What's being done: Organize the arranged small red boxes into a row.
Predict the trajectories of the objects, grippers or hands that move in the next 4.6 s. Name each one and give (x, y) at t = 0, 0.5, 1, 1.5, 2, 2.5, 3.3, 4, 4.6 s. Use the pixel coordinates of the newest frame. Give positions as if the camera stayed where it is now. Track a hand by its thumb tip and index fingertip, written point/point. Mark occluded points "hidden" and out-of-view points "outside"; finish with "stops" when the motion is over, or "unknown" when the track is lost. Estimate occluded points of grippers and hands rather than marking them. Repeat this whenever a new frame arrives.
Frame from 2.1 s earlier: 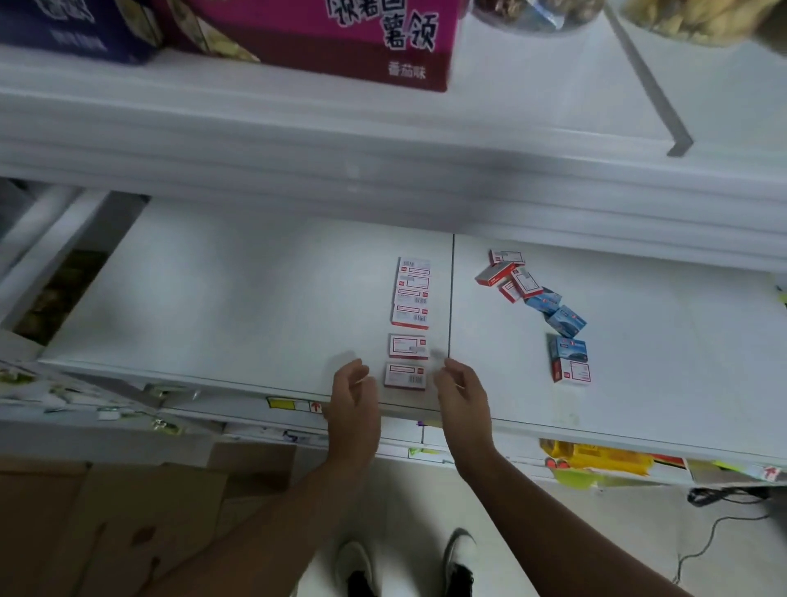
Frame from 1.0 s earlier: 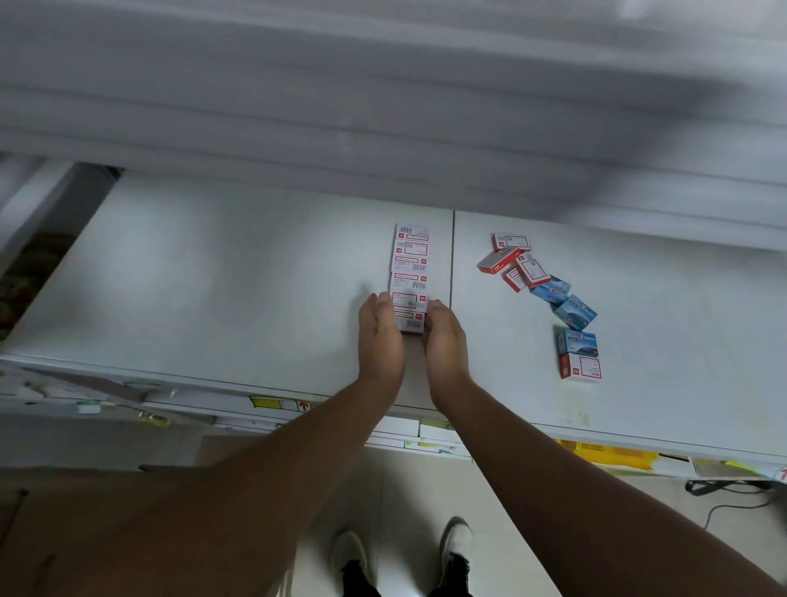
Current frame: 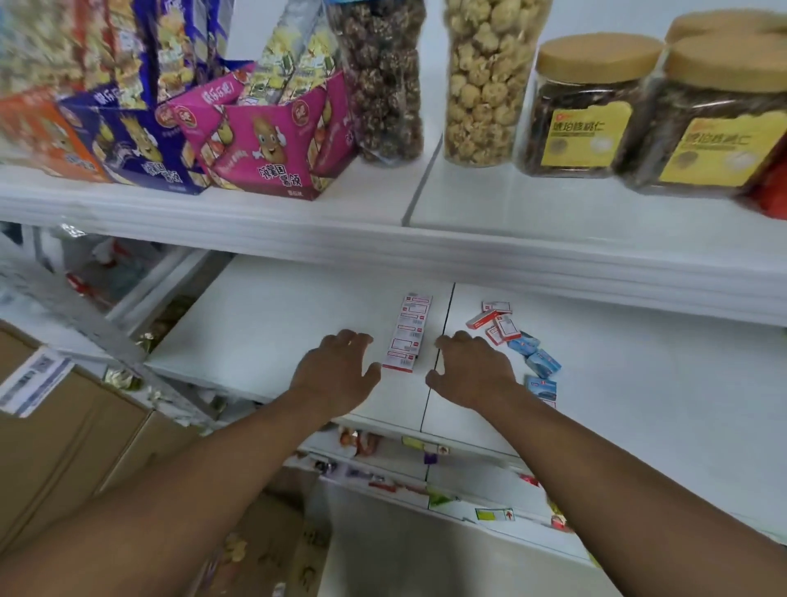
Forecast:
left hand: (377, 361)/(368, 334) (412, 402)/(402, 370) (445, 492)/(433, 443) (541, 517)/(516, 452) (597, 561)/(564, 488) (553, 480)/(522, 435) (503, 418)/(489, 387) (495, 397)/(479, 374) (469, 359)/(462, 345)
right hand: (428, 372)/(440, 345) (450, 413)/(464, 378) (494, 523)/(514, 472) (610, 546)/(619, 470) (723, 590)/(706, 513) (650, 520)/(640, 456) (565, 429)/(568, 393) (531, 364)/(538, 352) (508, 334)/(517, 330)

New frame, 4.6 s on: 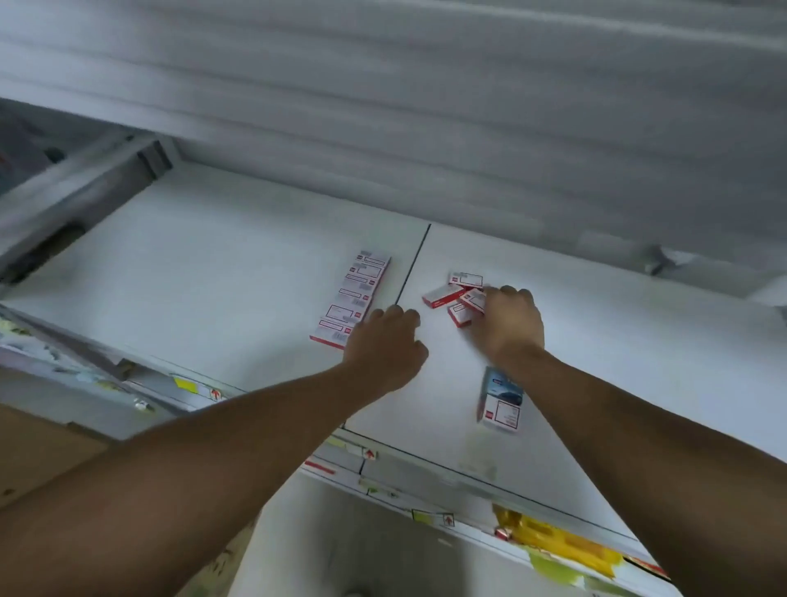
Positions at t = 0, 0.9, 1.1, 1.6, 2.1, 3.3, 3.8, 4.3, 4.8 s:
small red and white box: (444, 294) (425, 319) (408, 344) (355, 389) (119, 552) (115, 505) (256, 395) (324, 368) (322, 365)
small red and white box: (477, 299) (514, 337) (504, 338) (441, 376) (254, 466) (259, 438) (341, 407) (373, 407) (342, 413)
left hand: (419, 340)/(414, 321) (420, 335)/(407, 329) (401, 357)/(393, 337) (351, 419)/(336, 391) outside/(85, 541) (85, 551)/(94, 502) (236, 415)/(242, 387) (306, 372)/(329, 340) (293, 374)/(305, 342)
right hand: (474, 314)/(487, 311) (523, 350)/(520, 342) (527, 359)/(510, 330) (456, 404)/(440, 367) (266, 518)/(236, 473) (236, 482)/(236, 431) (329, 432)/(327, 391) (360, 425)/(366, 393) (321, 427)/(334, 390)

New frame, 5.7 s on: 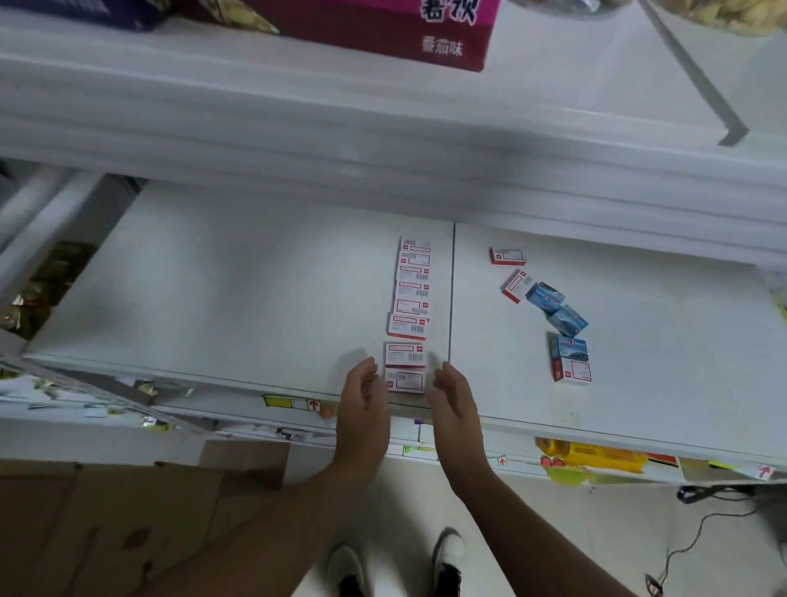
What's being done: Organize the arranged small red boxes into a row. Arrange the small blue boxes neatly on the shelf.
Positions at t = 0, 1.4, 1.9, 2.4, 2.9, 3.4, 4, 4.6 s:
left hand: (379, 377)/(380, 362) (401, 298)/(392, 298) (434, 337)/(413, 299) (467, 366)/(447, 333) (539, 435)/(511, 384) outside/(601, 505) outside/(771, 566) outside
right hand: (433, 387)/(434, 369) (444, 312)/(446, 304) (473, 335)/(479, 307) (514, 376)/(512, 336) (582, 426)/(583, 373) (710, 577)/(704, 478) outside outside

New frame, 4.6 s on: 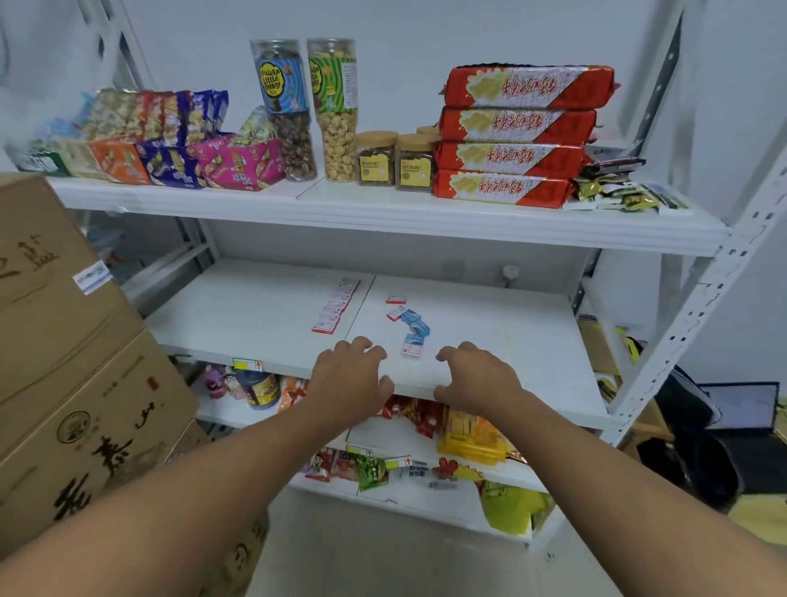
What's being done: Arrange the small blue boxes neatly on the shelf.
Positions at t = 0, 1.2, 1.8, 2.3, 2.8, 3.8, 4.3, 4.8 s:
left hand: (388, 373)/(383, 347) (420, 379)/(401, 350) (437, 381)/(418, 358) (408, 354)/(395, 333) (416, 336)/(400, 320) (406, 315)/(397, 301) (396, 316)/(392, 304) (387, 328)/(376, 322)
right hand: (434, 387)/(437, 351) (470, 382)/(463, 347) (471, 372)/(463, 342) (443, 356)/(438, 331) (448, 335)/(443, 315) (431, 311)/(434, 308) (420, 303)/(418, 297) (396, 303)/(396, 292)

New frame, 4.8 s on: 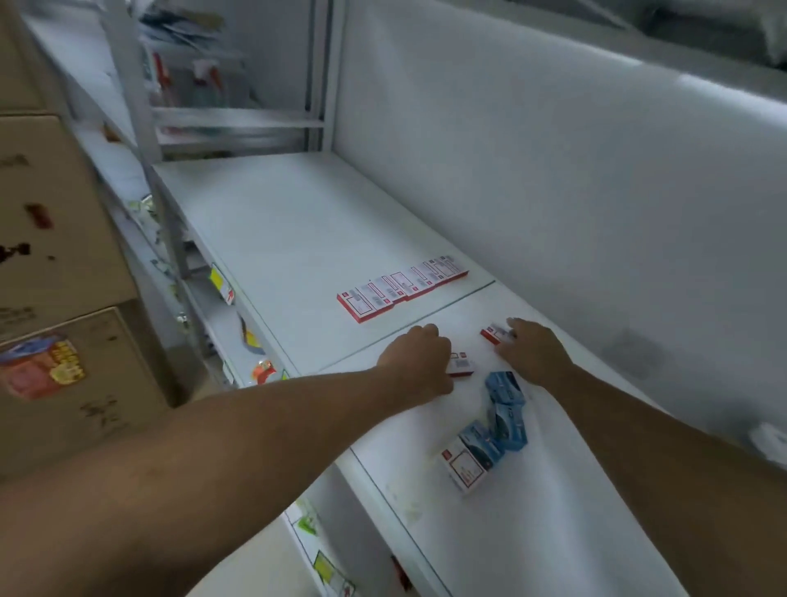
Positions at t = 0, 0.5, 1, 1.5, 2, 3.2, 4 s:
small red and white box: (459, 364) (419, 362) (158, 457) outside outside (26, 220) (263, 271)
small red and white box: (497, 334) (493, 339) (338, 386) outside outside (192, 246) (290, 315)
left hand: (448, 375)/(439, 351) (413, 380)/(392, 364) (142, 506)/(123, 439) unknown
right hand: (495, 343)/(509, 326) (497, 354)/(504, 338) (356, 409)/(346, 365) outside outside (194, 259)/(209, 237) (282, 331)/(298, 311)

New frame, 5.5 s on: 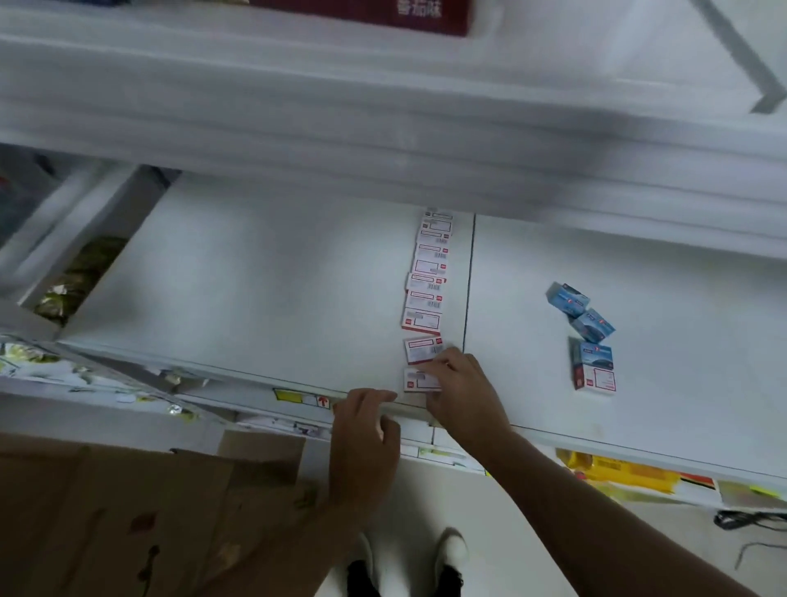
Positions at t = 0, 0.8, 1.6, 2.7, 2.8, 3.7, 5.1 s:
small red and white box: (423, 348) (425, 345) (419, 332) hidden hidden hidden (618, 484)
small red and white box: (422, 380) (423, 368) (418, 352) hidden hidden hidden (605, 510)
left hand: (385, 419)/(394, 398) (395, 347)/(396, 343) (398, 330)/(397, 326) (468, 354)/(445, 310) (483, 375)/(453, 328) (611, 580)/(564, 484) (772, 594)/(729, 505)
right hand: (427, 394)/(420, 363) (439, 368)/(442, 345) (432, 357)/(426, 342) (507, 371)/(518, 325) (524, 390)/(534, 339) outside/(675, 494) outside

